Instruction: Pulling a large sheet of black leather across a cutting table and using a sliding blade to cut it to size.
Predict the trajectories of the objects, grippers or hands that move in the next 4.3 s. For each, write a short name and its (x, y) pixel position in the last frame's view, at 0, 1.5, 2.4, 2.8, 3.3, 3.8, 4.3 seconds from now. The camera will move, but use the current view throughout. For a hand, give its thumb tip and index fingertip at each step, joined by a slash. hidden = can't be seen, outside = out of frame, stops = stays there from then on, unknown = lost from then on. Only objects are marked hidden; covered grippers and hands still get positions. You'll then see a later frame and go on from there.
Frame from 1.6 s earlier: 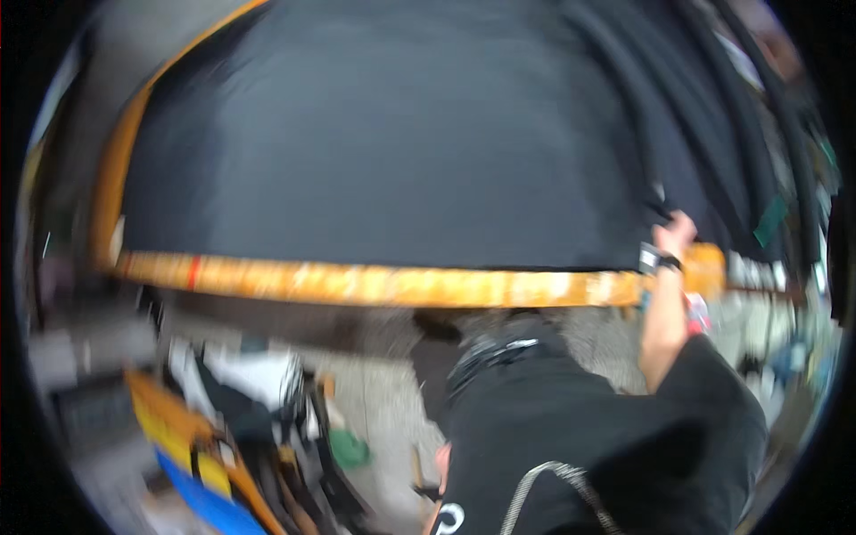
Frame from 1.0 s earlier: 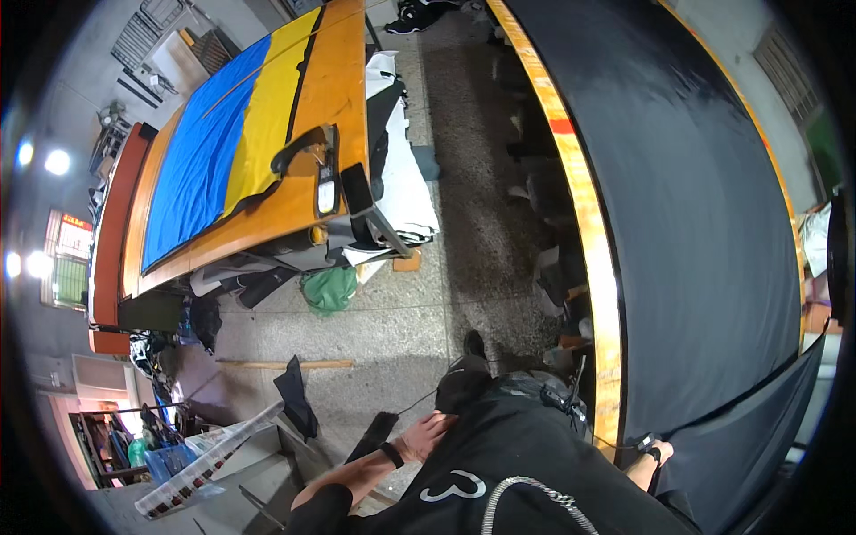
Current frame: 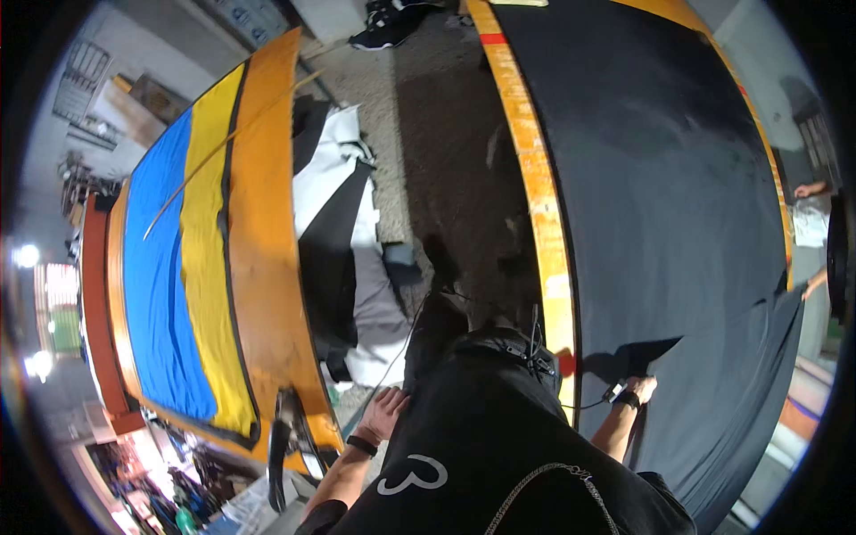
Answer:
large black leather sheet: (722, 395) (680, 6) outside outside outside outside (612, 6)
cream wrapped weight block: (519, 3) (519, 3) (519, 3) (519, 3) outside outside outside
left hand: (407, 418)/(410, 397) outside outside outside outside outside outside
right hand: (637, 379)/(640, 380) outside/(543, 2) outside outside (522, 13)/(521, 25) (524, 19)/(524, 35) (526, 12)/(523, 20)

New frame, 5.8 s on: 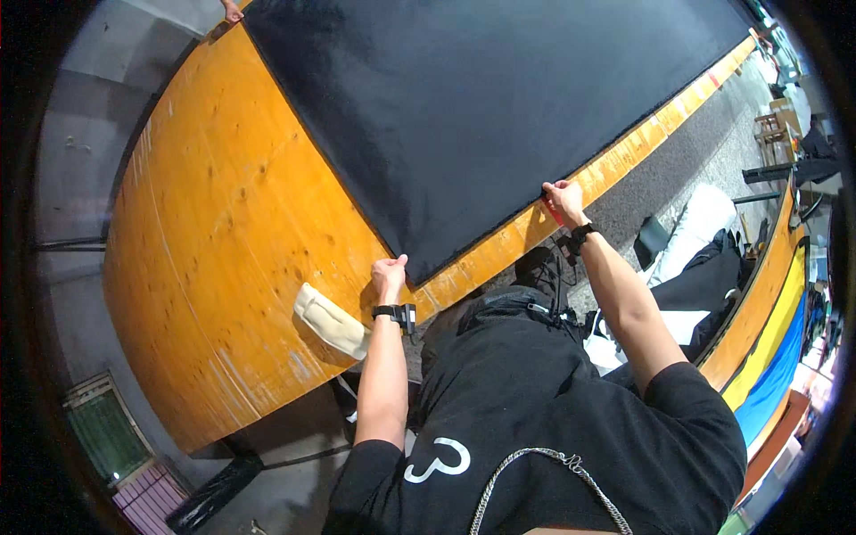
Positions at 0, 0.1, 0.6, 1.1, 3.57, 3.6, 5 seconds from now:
large black leather sheet: (475, 94) (479, 89) (475, 94) (471, 100) (474, 66) (471, 68) outside
left hand: (404, 255)/(397, 264) (405, 254)/(398, 262) (405, 259)/(399, 244) (412, 268)/(401, 248) (405, 222)/(407, 228) (395, 231)/(395, 237) (643, 176)/(635, 154)
right hand: (544, 184)/(549, 191) (546, 182)/(550, 190) (543, 185)/(548, 193) (544, 186)/(548, 193) (545, 187)/(549, 198) (541, 185)/(546, 196) (682, 208)/(679, 210)

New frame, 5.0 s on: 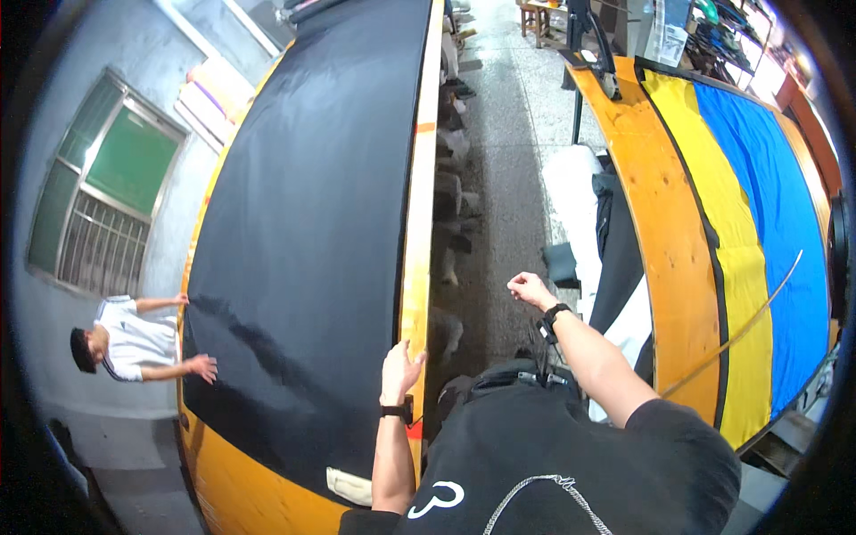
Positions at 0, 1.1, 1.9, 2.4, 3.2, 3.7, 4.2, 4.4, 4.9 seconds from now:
left hand: (425, 354)/(409, 343) outside outside outside (446, 8)/(448, 5) (479, 2)/(481, 3) outside/(487, 0) outside outside
right hand: (508, 285)/(511, 286) (563, 187)/(564, 189) (524, 39)/(528, 42) outside outside outside outside stops

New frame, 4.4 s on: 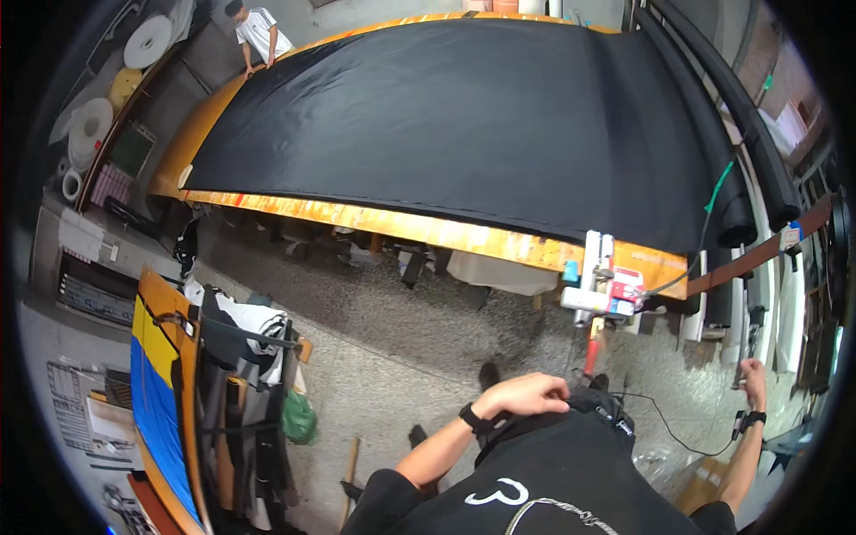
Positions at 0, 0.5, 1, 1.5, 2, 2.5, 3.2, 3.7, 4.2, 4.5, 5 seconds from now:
long metal roll rod: (752, 334) (775, 329) (774, 331) (759, 311) (755, 318) (754, 326) (749, 320) (747, 320) (738, 343) stops
right hand: (745, 360)/(743, 366) (732, 354)/(729, 367) (742, 341)/(748, 355) (716, 350)/(708, 364) (711, 358)/(708, 364) (711, 363)/(708, 369) (710, 369)/(704, 376) (711, 368)/(707, 373) (738, 375)/(743, 375) (636, 335)/(631, 333) (538, 234)/(538, 239)

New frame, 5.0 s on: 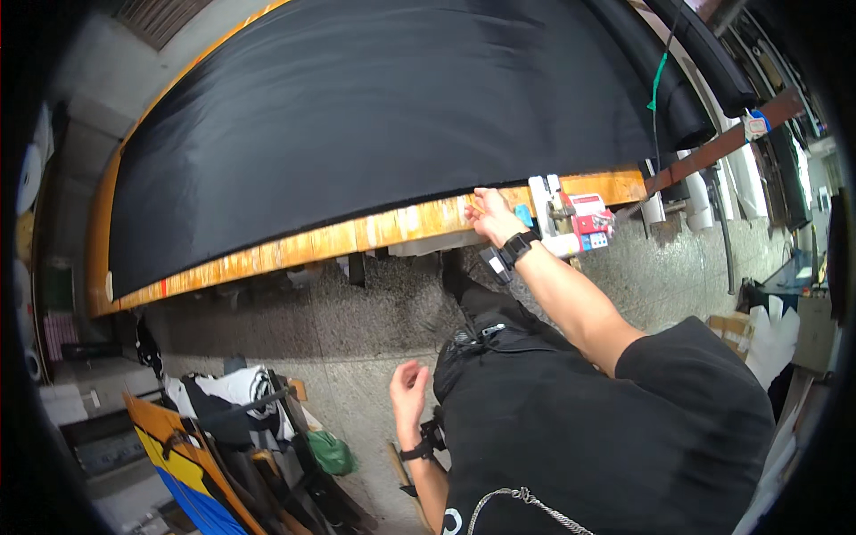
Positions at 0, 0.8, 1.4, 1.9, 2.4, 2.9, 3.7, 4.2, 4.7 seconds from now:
large black leather sheet: (368, 120) (332, 132) (302, 153) (274, 155) (274, 157) (269, 156) (375, 103) stops
left hand: (428, 370)/(419, 363) (354, 237)/(358, 240) (342, 211)/(355, 214) (310, 215)/(320, 222) (279, 236)/(277, 243) (283, 235)/(283, 244) (231, 254)/(219, 251) (216, 277)/(207, 270) (161, 287)/(154, 287)
right hand: (474, 188)/(475, 191) (510, 176)/(514, 186) (518, 174)/(517, 177) (524, 167)/(523, 170) (507, 191)/(508, 196) (512, 189)/(517, 194) (438, 272)/(448, 265) (372, 261)/(381, 252) (347, 404)/(345, 410)

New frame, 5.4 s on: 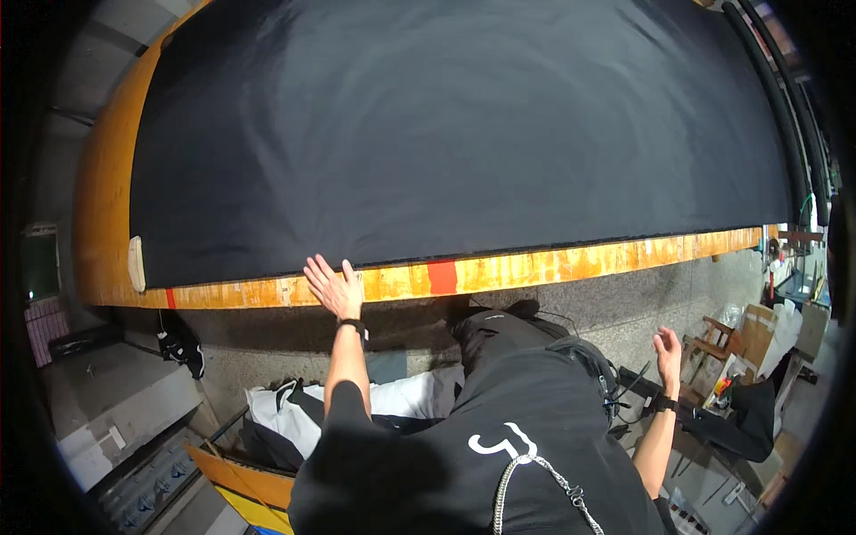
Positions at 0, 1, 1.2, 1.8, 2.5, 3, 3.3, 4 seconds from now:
left hand: (345, 263)/(316, 255) (623, 234)/(613, 203) (656, 262)/(649, 231) (730, 277)/(731, 251) (752, 238)/(755, 217) (754, 242)/(757, 221) (752, 259)/(750, 239) (713, 216)/(703, 205)
right hand: (655, 339)/(659, 330) (656, 369)/(657, 365) (651, 377)/(650, 376) (668, 389)/(665, 389) (755, 323)/(754, 323) (764, 291)/(758, 296) (767, 287)/(759, 298) (768, 281)/(757, 289)

